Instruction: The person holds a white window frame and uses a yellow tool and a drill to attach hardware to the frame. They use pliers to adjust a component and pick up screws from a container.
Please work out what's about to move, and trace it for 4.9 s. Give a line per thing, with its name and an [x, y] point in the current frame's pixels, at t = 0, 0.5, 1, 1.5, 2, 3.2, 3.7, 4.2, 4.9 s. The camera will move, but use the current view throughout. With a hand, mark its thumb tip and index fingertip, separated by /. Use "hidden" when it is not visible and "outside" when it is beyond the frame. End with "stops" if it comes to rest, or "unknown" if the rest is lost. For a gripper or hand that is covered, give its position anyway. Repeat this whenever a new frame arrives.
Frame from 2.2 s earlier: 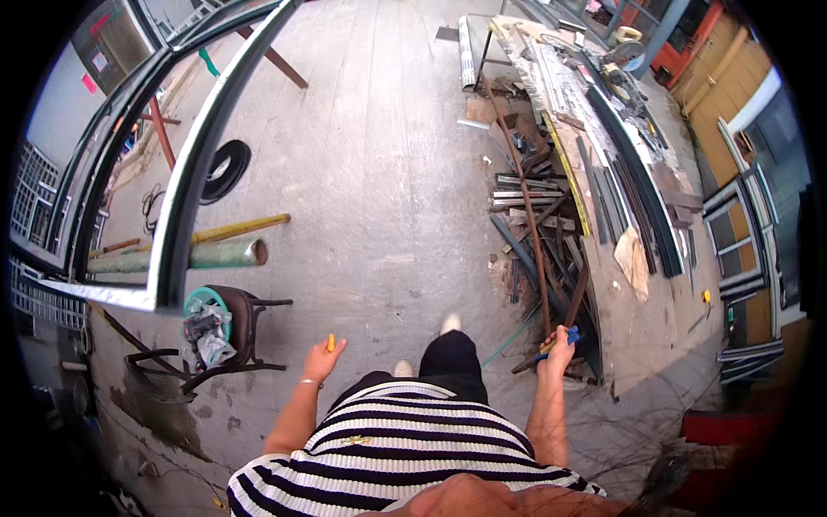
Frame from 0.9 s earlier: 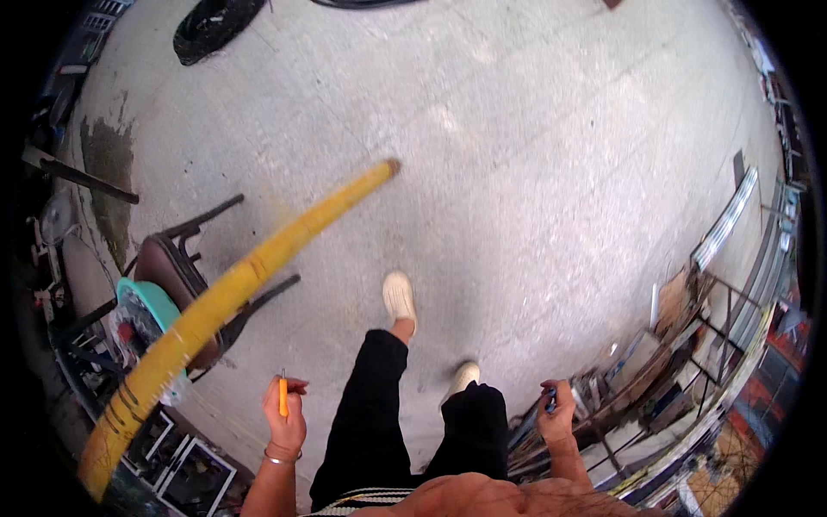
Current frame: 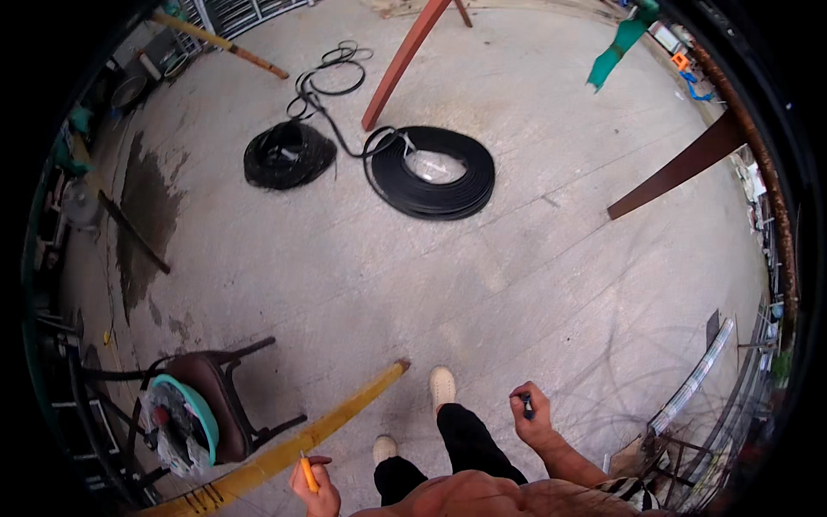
blue and yellow pliers: [527, 406] [570, 312] hidden hidden hidden hidden hidden hidden hidden
yellow T-handle hex key: [309, 474] [299, 429] hidden hidden hidden hidden hidden hidden hidden
left hand: [312, 459]/[322, 463] [306, 396]/[320, 399] unknown
right hand: [512, 398]/[514, 398] [552, 304]/[552, 301] unknown

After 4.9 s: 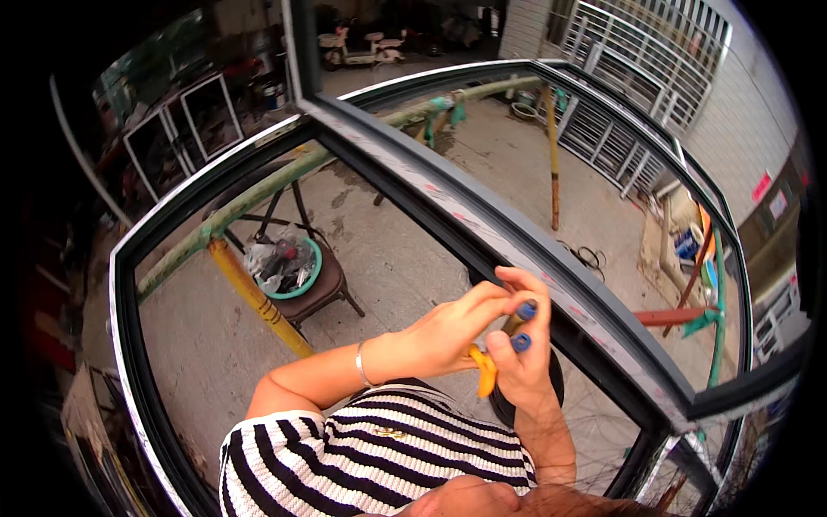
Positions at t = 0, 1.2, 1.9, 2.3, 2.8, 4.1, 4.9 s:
blue and yellow pliers: [519, 326] [258, 190] [214, 194] [225, 179] stops
yellow T-handle hex key: [485, 371] hidden [329, 30] [332, 23] stops
left hand: [499, 357]/[520, 299] [262, 189]/[249, 182] [195, 198]/[197, 197] [205, 184]/[206, 183] [211, 184]/[221, 177] [213, 182]/[218, 174] [212, 180]/[214, 178]
right hand: [490, 335]/[506, 301] outside/[360, 1] [282, 8]/[300, 0] [285, 7]/[297, 11] [289, 5]/[303, 5] [290, 6]/[313, 5] [288, 9]/[310, 5]

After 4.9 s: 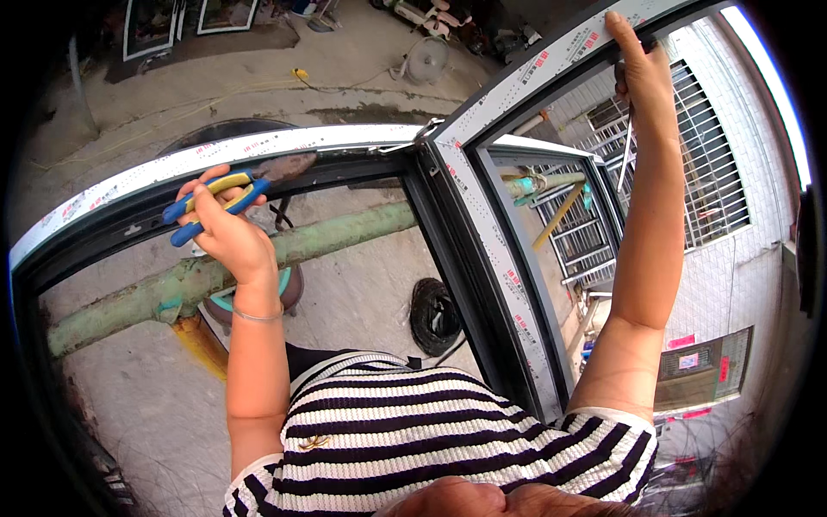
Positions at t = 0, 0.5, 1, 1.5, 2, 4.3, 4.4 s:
blue and yellow pliers: [236, 191] [202, 221] [168, 224] [241, 205] [234, 210] hidden hidden
yellow T-handle hex key: [631, 127] [629, 124] [623, 125] [636, 132] [615, 132] outside outside
left hand: [197, 187]/[201, 177] [155, 226]/[163, 213] [128, 237]/[142, 215] [200, 206]/[203, 196] [187, 207]/[194, 192] unknown
right hand: [609, 17]/[609, 34] [616, 20]/[615, 38] [608, 11]/[612, 37] [618, 20]/[614, 29] [601, 26]/[597, 45] outside outside

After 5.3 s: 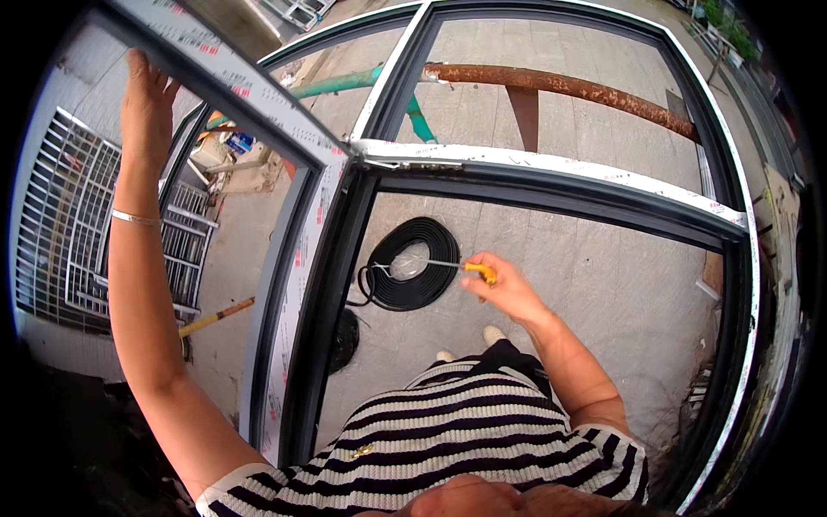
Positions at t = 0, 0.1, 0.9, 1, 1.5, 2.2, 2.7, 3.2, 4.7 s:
yellow T-handle hex key: [479, 270] [468, 268] [430, 197] [420, 199] [424, 190] [423, 190] [423, 188] [422, 190] [415, 190]
left hand: [132, 55]/[160, 43] [136, 41]/[173, 24] [158, 29]/[196, 6] [142, 38]/[179, 16] [156, 29]/[185, 7] stops
right hand: [464, 272]/[463, 269] [454, 273]/[451, 269] [424, 198]/[422, 190] [415, 201]/[412, 193] [414, 190]/[411, 187] [412, 183]/[403, 191] [412, 206]/[413, 209] [413, 213]/[419, 211] [419, 193]/[424, 190]

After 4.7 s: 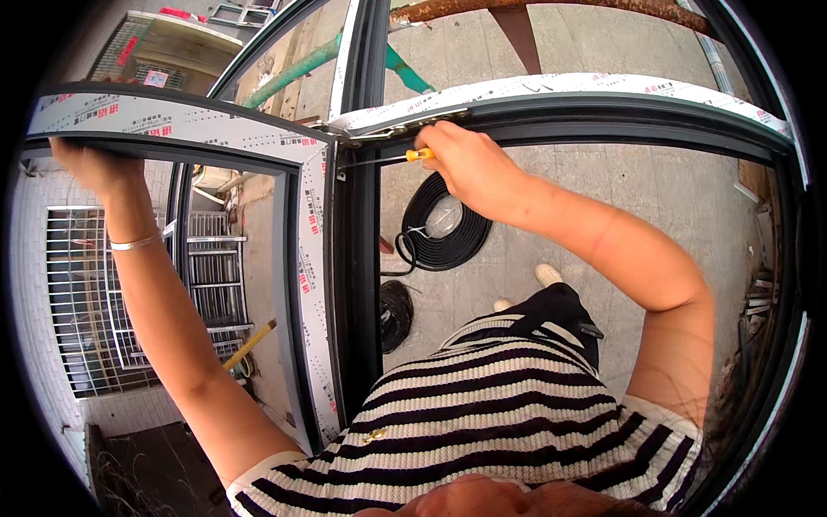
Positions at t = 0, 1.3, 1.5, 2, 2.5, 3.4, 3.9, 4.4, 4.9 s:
yellow T-handle hex key: [421, 154] [368, 164] [366, 163] [364, 165] [356, 167] [370, 158] [362, 163] [370, 156] [381, 157]
left hand: [68, 119]/[93, 78] [67, 129]/[91, 87] [67, 129]/[92, 82] [69, 128]/[92, 84] [66, 133]/[88, 88] [68, 121]/[90, 82] [59, 138]/[78, 99] [72, 118]/[103, 77] [52, 225]/[60, 199]
right hand: [428, 156]/[433, 151] [367, 170]/[371, 157] [369, 166]/[372, 155] [369, 172]/[372, 161] [367, 173]/[369, 165] [370, 158]/[377, 178] [362, 159]/[364, 179] [372, 156]/[375, 174] [410, 151]/[360, 171]

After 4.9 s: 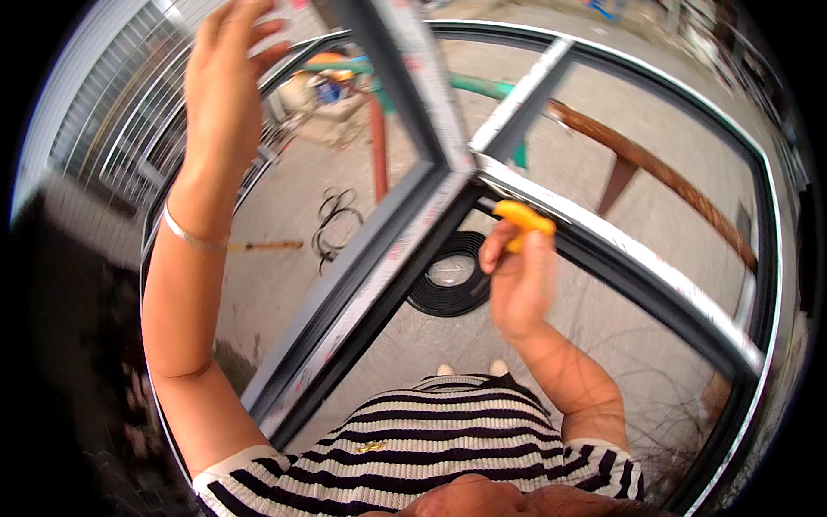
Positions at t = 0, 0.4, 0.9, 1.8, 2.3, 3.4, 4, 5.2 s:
yellow T-handle hex key: [523, 220] [115, 315] outside [229, 510] [230, 508] [228, 501] [226, 506] [228, 507]
left hand: [244, 9]/outside [169, 382]/[146, 352] outside [229, 511]/[233, 507] [227, 510]/[225, 501] [228, 500]/[234, 496] [224, 501]/[232, 511] [227, 509]/[229, 502]
right hand: [543, 231]/[503, 216] [125, 343]/[128, 274] [209, 483]/[183, 475] unknown

